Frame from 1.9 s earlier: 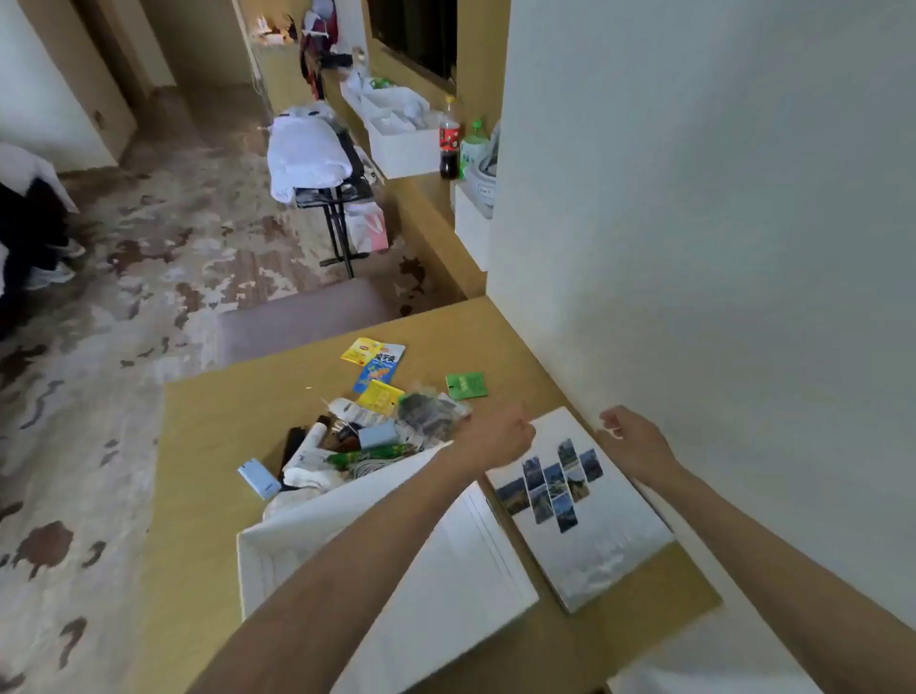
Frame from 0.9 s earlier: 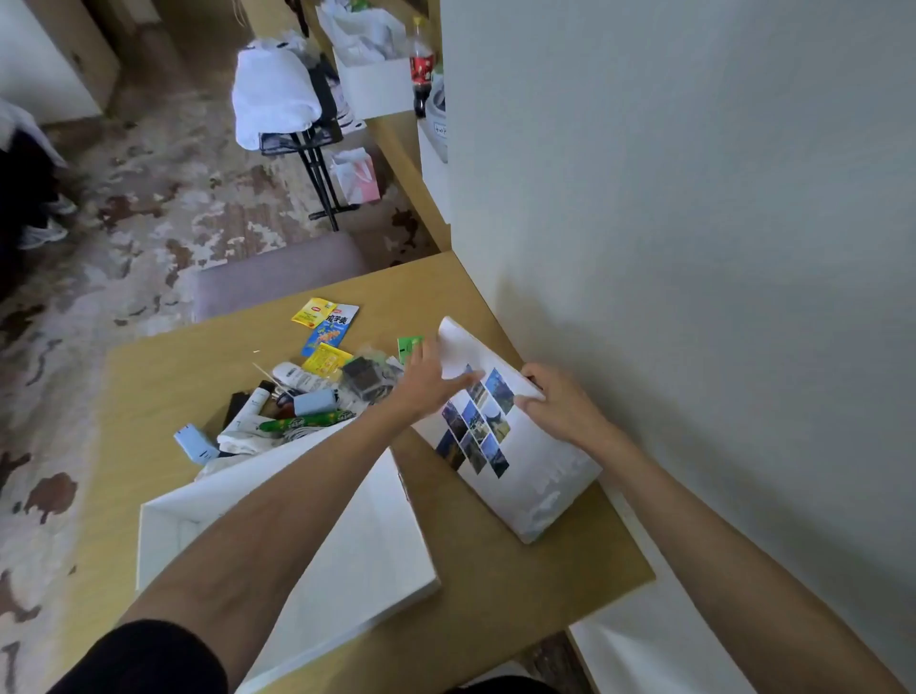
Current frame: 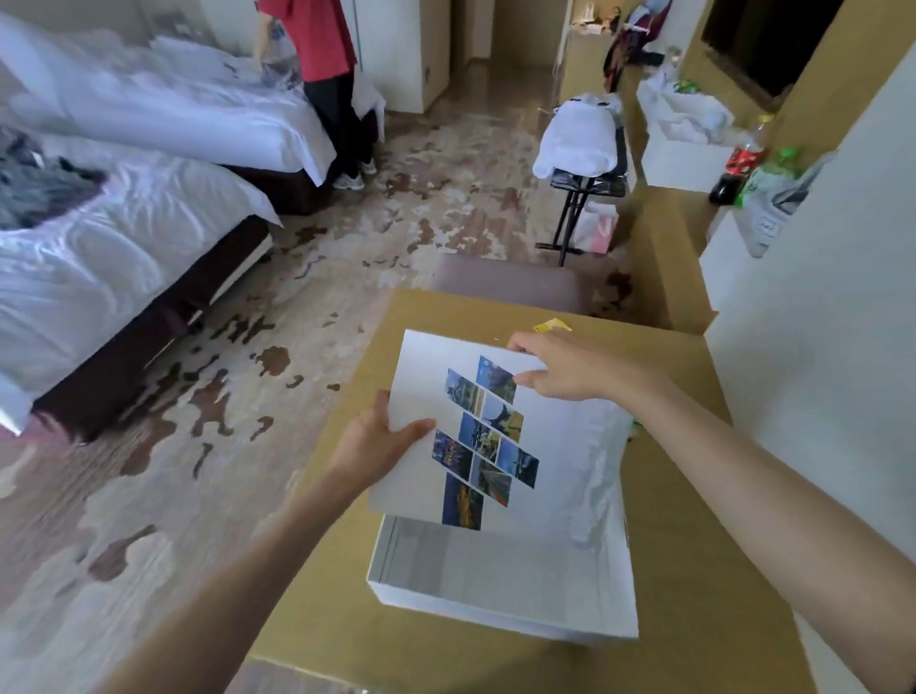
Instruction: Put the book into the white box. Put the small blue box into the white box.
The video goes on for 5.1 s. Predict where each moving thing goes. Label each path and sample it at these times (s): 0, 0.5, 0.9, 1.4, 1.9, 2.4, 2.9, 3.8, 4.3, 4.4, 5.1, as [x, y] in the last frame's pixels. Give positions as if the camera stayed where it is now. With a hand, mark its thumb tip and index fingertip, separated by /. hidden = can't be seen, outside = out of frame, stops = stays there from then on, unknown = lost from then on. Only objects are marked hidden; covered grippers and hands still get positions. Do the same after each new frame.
white book with photo cover: [501, 439] [499, 523] [499, 538] [498, 541] [500, 534] stops
small light blue box: [433, 386] [433, 386] [433, 386] [433, 386] [433, 386] [425, 379] [415, 371] [439, 572] [423, 584] stops
small light blue box: [536, 406] [536, 406] [536, 406] [536, 406] [536, 406] [529, 405] [527, 385] [487, 578] [473, 595] stops
left hand: [431, 418]/[399, 405] [432, 488]/[412, 456] [458, 520]/[472, 472] [434, 563]/[480, 498] [416, 381]/[428, 377] [421, 385]/[453, 368] [421, 383]/[415, 368] [427, 581]/[437, 542] [435, 530]/[445, 532] [435, 486]/[455, 484] [402, 436]/[409, 420]
right hand: [515, 376]/[514, 361] [522, 462]/[510, 436] [520, 527]/[505, 482] [531, 572]/[512, 497] [543, 393]/[530, 381] [542, 419]/[530, 396] [529, 389]/[531, 360] [495, 586]/[477, 554] [482, 582]/[474, 553] [489, 547]/[485, 529] [487, 406]/[490, 398]

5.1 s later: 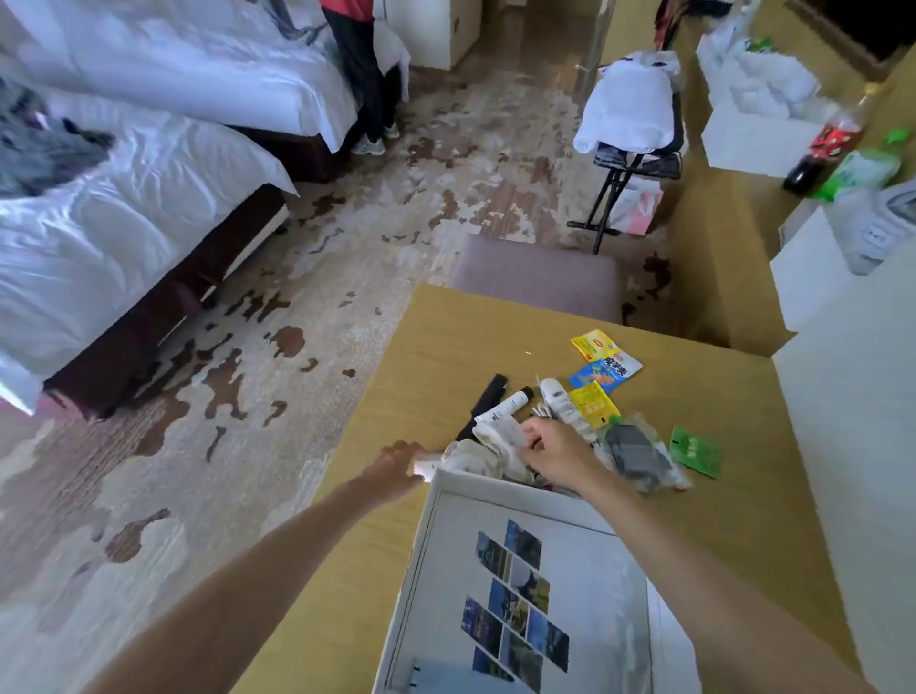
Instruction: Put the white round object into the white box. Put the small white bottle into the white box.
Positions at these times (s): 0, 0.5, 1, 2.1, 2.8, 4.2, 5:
white rolled sock with bear print: [468, 458] [468, 459] [473, 415] [477, 585] [493, 568] [471, 544] [471, 544]
white rolled sock: [504, 444] [510, 417] [574, 448] [504, 544] [499, 544] [477, 527] [477, 527]
white rounded earbud case: [425, 467] [425, 467] [425, 467] [425, 467] [425, 467] [438, 464] [452, 434]
white charger block: [511, 434] [511, 434] [511, 434] [511, 434] [511, 434] [506, 431] [547, 504]
left hand: [417, 476]/[425, 453] [467, 463]/[449, 445] [461, 391]/[455, 398] [465, 562]/[470, 537] [470, 538]/[477, 496] [441, 468]/[454, 446] [464, 449]/[466, 404]
right hand: [518, 450]/[521, 437] [528, 412]/[543, 424] [588, 446]/[580, 443] [530, 567]/[526, 558] [504, 564]/[515, 528] [508, 433]/[518, 423] [537, 507]/[543, 501]

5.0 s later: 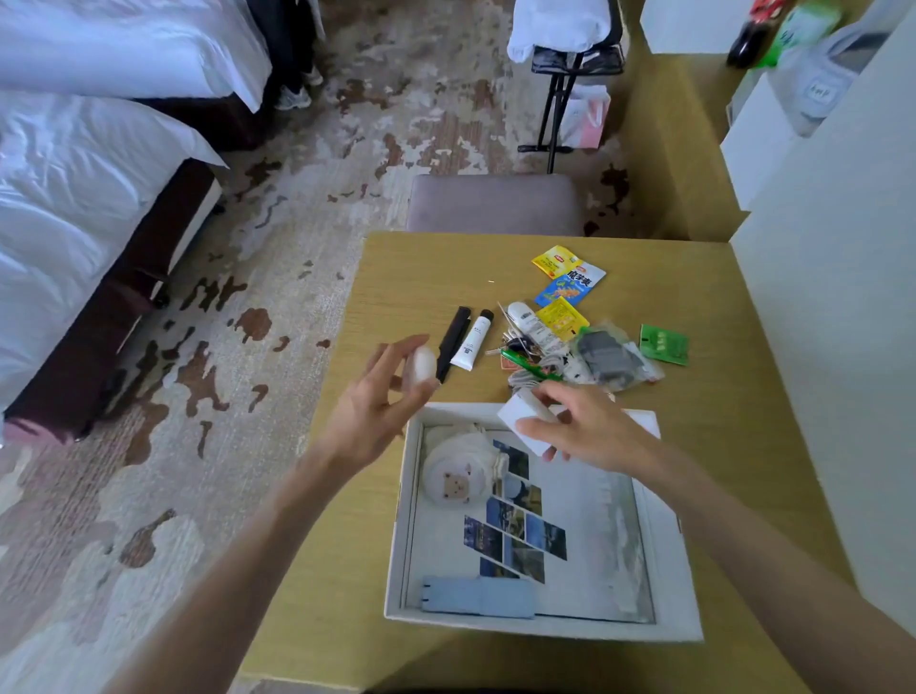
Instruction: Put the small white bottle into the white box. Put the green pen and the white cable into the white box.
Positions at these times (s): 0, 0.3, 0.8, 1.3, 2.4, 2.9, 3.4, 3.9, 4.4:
white rounded earbud case: [419, 368] [481, 479] [472, 513] [526, 521] stops
white charger block: [527, 418] [560, 558] [546, 601] stops
thick green pen: [531, 368] [531, 368] [531, 368] [531, 368] [526, 372] [592, 360] [624, 348] [603, 377] [540, 409]
coiled white cable: [524, 382] [524, 382] [524, 382] [524, 382] [524, 382] [549, 368] [550, 352] [525, 385] [484, 438]
white pen with red tip: hidden hidden hidden hidden [557, 410] [557, 410] [552, 365] [530, 392] [494, 473]
left hand: [432, 379]/[428, 336] [498, 501]/[493, 448] [487, 551]/[488, 493] [533, 547]/[540, 499] [506, 380]/[503, 381] [538, 396]/[541, 374] [528, 346]/[517, 344] [498, 395]/[491, 396] [466, 447]/[472, 421]
right hand: [516, 422]/[522, 416] [559, 581]/[562, 550] [553, 608]/[544, 590] [572, 564]/[567, 546] [548, 381]/[547, 367] [620, 371]/[608, 367] [668, 386]/[655, 367] [629, 416]/[613, 393] [528, 463]/[545, 461]

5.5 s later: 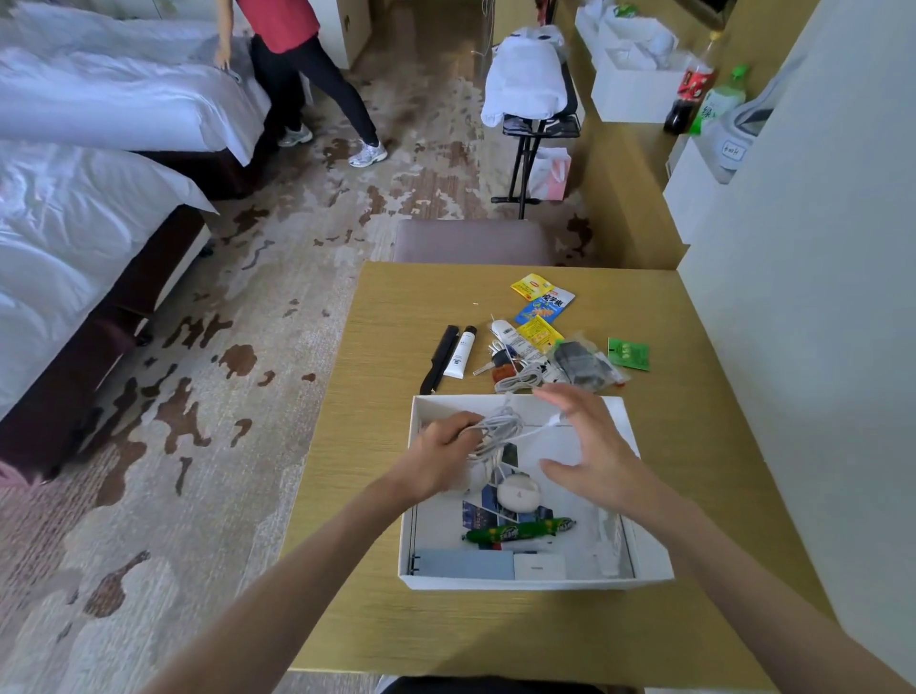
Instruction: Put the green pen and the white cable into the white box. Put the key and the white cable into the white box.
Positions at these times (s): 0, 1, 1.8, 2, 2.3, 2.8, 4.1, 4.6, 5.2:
coiled white cable: [498, 428] [536, 437] [533, 445] stops
coiled white cable: [518, 381] [518, 381] [518, 381] [510, 379] [514, 392] [515, 391] [529, 458] [530, 472] [530, 472]
left hand: [478, 425]/[493, 431] [484, 445]/[496, 433] [468, 366]/[473, 369] [469, 364]/[473, 369] [464, 372]/[468, 376] [455, 376]/[462, 379] [509, 468]/[507, 460] [487, 412]/[499, 413] [492, 357]/[489, 351]
right hand: [540, 457]/[532, 393] [546, 448]/[547, 434] [529, 369]/[525, 355] [518, 382]/[521, 378] [515, 385]/[515, 382] [494, 388]/[522, 384] [551, 459]/[549, 458] [550, 453]/[544, 455] [532, 369]/[523, 356]

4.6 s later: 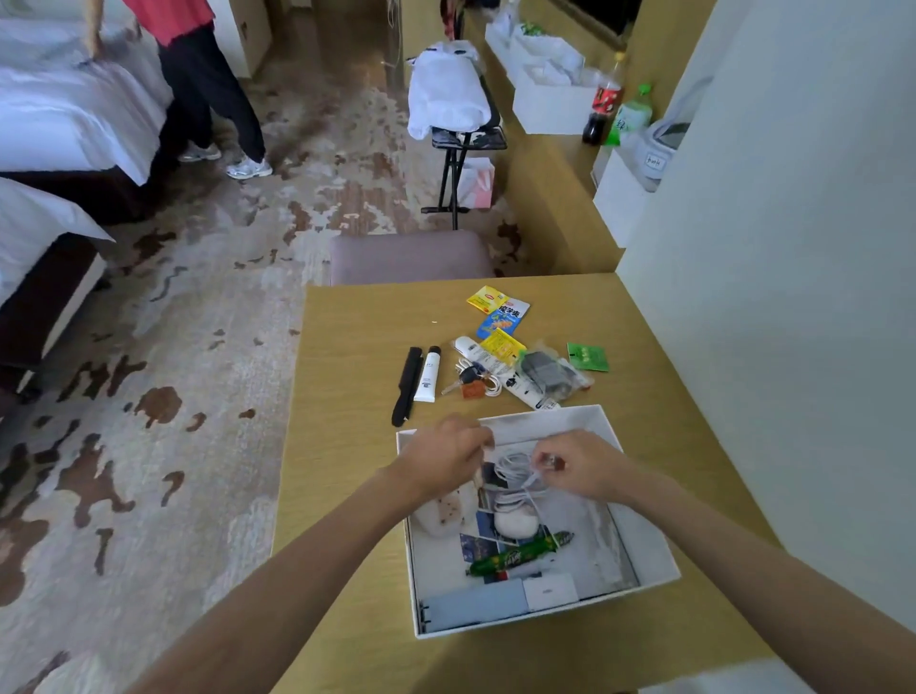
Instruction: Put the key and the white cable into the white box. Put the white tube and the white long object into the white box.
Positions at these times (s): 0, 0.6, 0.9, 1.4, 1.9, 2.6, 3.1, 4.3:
coiled white cable: [488, 381] [488, 381] [478, 373] [501, 358] [546, 402] [524, 448] [518, 459] [522, 452]
keys with brown fob: [471, 384] [471, 384] [474, 383] [445, 355] [468, 407] [478, 532] hidden [453, 549]
left hand: [477, 440]/[488, 439] [464, 378]/[458, 371] [482, 393]/[450, 364] [447, 348]/[450, 351] [466, 393]/[474, 400] [481, 534]/[470, 529] [466, 545]/[475, 516] [433, 377]/[423, 360]
right hand: [543, 471]/[537, 474] [505, 385]/[493, 373] [489, 381]/[493, 374] [499, 355]/[509, 365] [557, 429]/[542, 422] [535, 440]/[529, 453] [544, 467]/[520, 449] [515, 380]/[512, 375]

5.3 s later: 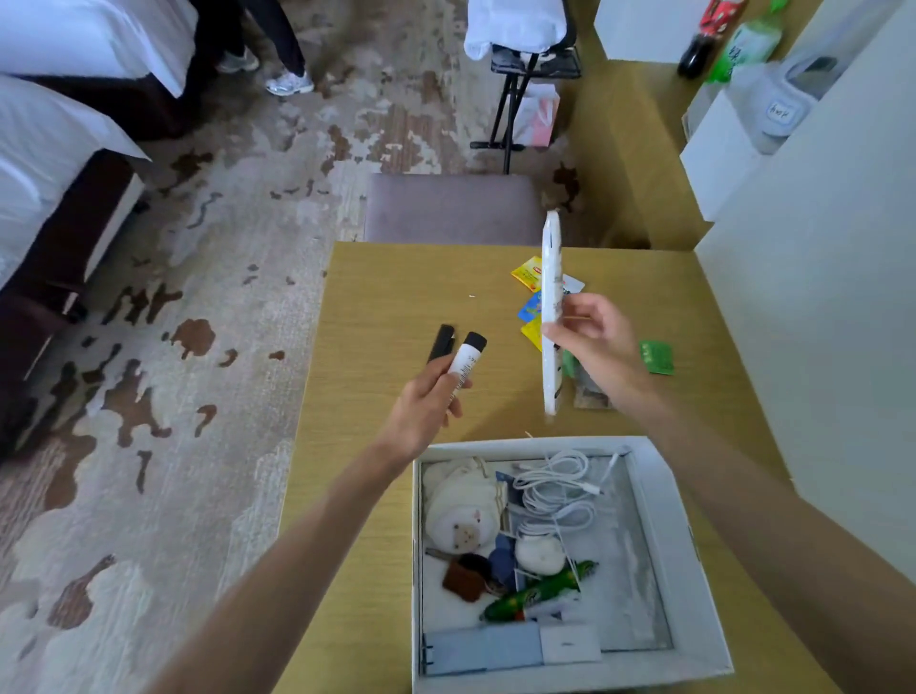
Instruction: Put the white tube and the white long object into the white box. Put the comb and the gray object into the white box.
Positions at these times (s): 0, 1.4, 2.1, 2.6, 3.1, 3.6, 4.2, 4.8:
white tube with black cap: [464, 361] [502, 552] [490, 599] stops
long white printed package: [551, 315] [530, 633] [554, 634] stops
black comb: [441, 348] [441, 348] [441, 348] [441, 348] [431, 373] [437, 387] [462, 357] [504, 396]
gray item in clear bag: [590, 386] [590, 386] [590, 386] [590, 386] [590, 386] [591, 366] [599, 369] [635, 340]
green sachet: [568, 363] [568, 363] [568, 363] [568, 363] [568, 363] [568, 363] [579, 360] [574, 398]
left hand: [452, 374]/[468, 359] [494, 565]/[501, 524] [510, 535]/[514, 527] [430, 399]/[432, 398] [439, 377]/[412, 365] [445, 396]/[431, 392] [466, 374]/[465, 378] [498, 433]/[503, 442]
right hand: [542, 327]/[557, 306] [545, 643]/[557, 640] [576, 529]/[568, 533] [573, 420]/[563, 424] [597, 377]/[590, 380] [574, 387]/[604, 353] [587, 389]/[605, 347] [624, 368]/[631, 342]

